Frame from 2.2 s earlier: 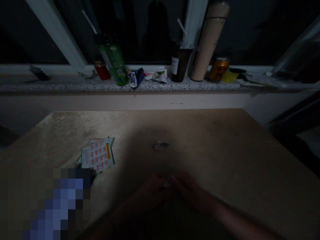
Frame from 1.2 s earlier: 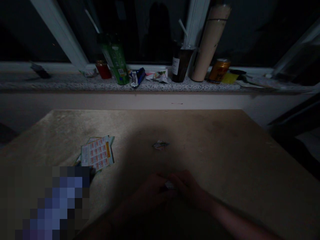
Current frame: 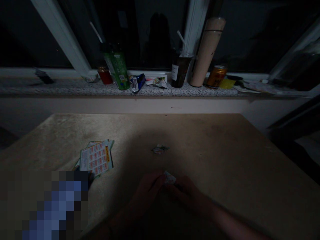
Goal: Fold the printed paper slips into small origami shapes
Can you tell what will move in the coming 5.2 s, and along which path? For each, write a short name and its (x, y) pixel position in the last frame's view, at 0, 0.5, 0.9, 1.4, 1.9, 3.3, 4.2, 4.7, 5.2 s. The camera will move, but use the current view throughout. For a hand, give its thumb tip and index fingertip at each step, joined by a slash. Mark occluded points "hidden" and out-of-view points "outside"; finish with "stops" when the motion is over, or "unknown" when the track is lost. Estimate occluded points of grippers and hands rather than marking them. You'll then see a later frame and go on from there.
left hand: (164, 176)/(166, 181) (165, 175)/(166, 186) (164, 176)/(164, 187) (164, 175)/(167, 178) (166, 178)/(169, 177) (161, 176)/(166, 179) (167, 180)/(155, 175) (165, 180)/(161, 173) (169, 183)/(163, 183)
right hand: (167, 186)/(168, 198) (170, 179)/(169, 190) (172, 176)/(171, 189) (170, 178)/(168, 180) (169, 181)/(166, 185) (179, 175)/(176, 181) (179, 178)/(177, 182) (166, 186)/(164, 180) (168, 186)/(166, 189)

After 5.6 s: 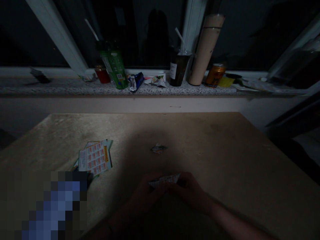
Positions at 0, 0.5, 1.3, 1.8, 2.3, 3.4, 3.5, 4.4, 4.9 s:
folded paper boat: (165, 180) (165, 180) (169, 184) (171, 181) (167, 182) (174, 180) (174, 179) (168, 177) (169, 180)
left hand: (164, 184)/(161, 179) (164, 180)/(165, 181) (165, 185)/(166, 182) (168, 182)/(166, 193) (169, 182)/(167, 195) (160, 178)/(163, 183) (160, 177)/(163, 185) (156, 170)/(159, 179) (159, 173)/(161, 180)
right hand: (167, 185)/(166, 190) (167, 184)/(167, 191) (171, 179)/(170, 179) (171, 178)/(171, 179) (170, 179)/(165, 186) (168, 181)/(164, 187) (169, 179)/(166, 191) (173, 173)/(173, 189) (178, 179)/(174, 182)

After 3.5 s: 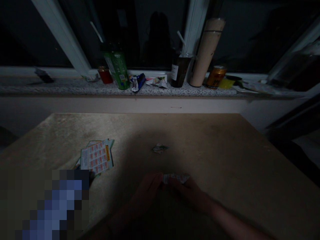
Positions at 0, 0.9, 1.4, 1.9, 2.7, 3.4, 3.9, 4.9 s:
folded paper boat: (174, 179) (169, 176) (170, 179) (168, 178) (170, 171) (168, 174) (169, 175) (170, 172)
left hand: (161, 176)/(163, 185) (157, 170)/(159, 178) (160, 172)/(161, 179) (168, 178)/(166, 191) (155, 166)/(162, 166) (159, 168)/(164, 167) stops
right hand: (170, 178)/(167, 190) (173, 173)/(174, 189) (178, 178)/(174, 181) (172, 177)/(166, 187) (184, 164)/(170, 168) (177, 173)/(169, 165) (180, 166)/(173, 160) (179, 167)/(175, 169)

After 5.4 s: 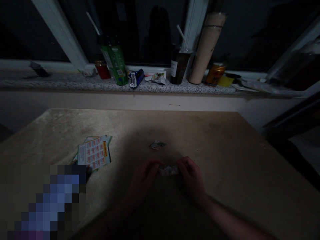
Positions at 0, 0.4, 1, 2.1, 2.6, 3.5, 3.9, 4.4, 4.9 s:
folded paper boat: (169, 171) (171, 171) (176, 154) (175, 146) stops
left hand: (158, 164)/(163, 164) (165, 175)/(169, 170) (166, 158)/(171, 158) (166, 149)/(172, 148) (166, 149)/(173, 147) (154, 179)/(161, 174) (143, 189)/(148, 173) (132, 193)/(131, 173) (121, 194)/(120, 176)
right hand: (178, 160)/(178, 168) (180, 159)/(178, 163) (187, 151)/(187, 154) (183, 142)/(185, 145) (182, 142)/(184, 145) (167, 172)/(165, 172) (156, 185)/(147, 176) (139, 183)/(128, 175) (125, 178)/(117, 174)

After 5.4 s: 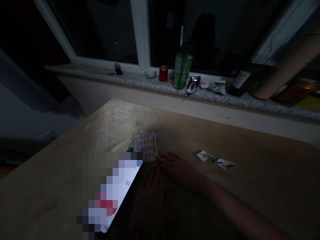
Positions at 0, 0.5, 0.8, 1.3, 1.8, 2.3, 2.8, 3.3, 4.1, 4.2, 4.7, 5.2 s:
printed paper slip: (145, 147) (145, 147) (147, 148) (155, 153) (164, 159) (176, 167) (190, 177) (207, 191) (219, 206) (219, 207) (221, 208) (218, 209)
left hand: (168, 186)/(166, 175) (171, 189)/(168, 171) (168, 188)/(166, 173) (170, 189)/(172, 172) (179, 199)/(179, 182) (191, 210)/(189, 191) (197, 223)/(201, 205) outside/(217, 226) outside outside/(234, 226) outside/(224, 202) outside/(221, 196)
right hand: (165, 172)/(157, 166) (165, 172)/(157, 163) (166, 173)/(158, 166) (176, 182)/(167, 171) (187, 192)/(177, 178) (203, 204)/(191, 189) (222, 223)/(206, 203) outside/(226, 229) outside/(224, 203) outside/(223, 204) outside/(226, 199) (233, 239)/(219, 189)

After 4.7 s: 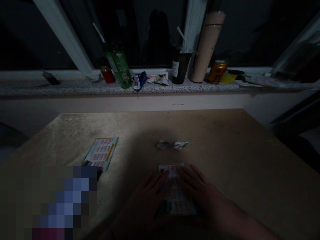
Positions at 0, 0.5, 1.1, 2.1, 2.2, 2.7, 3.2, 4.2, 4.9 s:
printed paper slip: (175, 187) (176, 189) (174, 178) (171, 175) stops
left hand: (173, 219)/(176, 182) (172, 224)/(175, 177) (168, 193)/(172, 171) (181, 214)/(180, 182) (180, 213)/(179, 181) (179, 215)/(179, 181) (180, 217)/(181, 182) (181, 217)/(181, 181) (183, 220)/(180, 184)
right hand: (188, 218)/(176, 179) (190, 208)/(174, 172) (186, 184)/(179, 163) (176, 172)/(170, 164) (176, 172)/(170, 164) (182, 168)/(177, 160) (181, 168)/(176, 160) (181, 166)/(175, 161) (179, 177)/(172, 166)

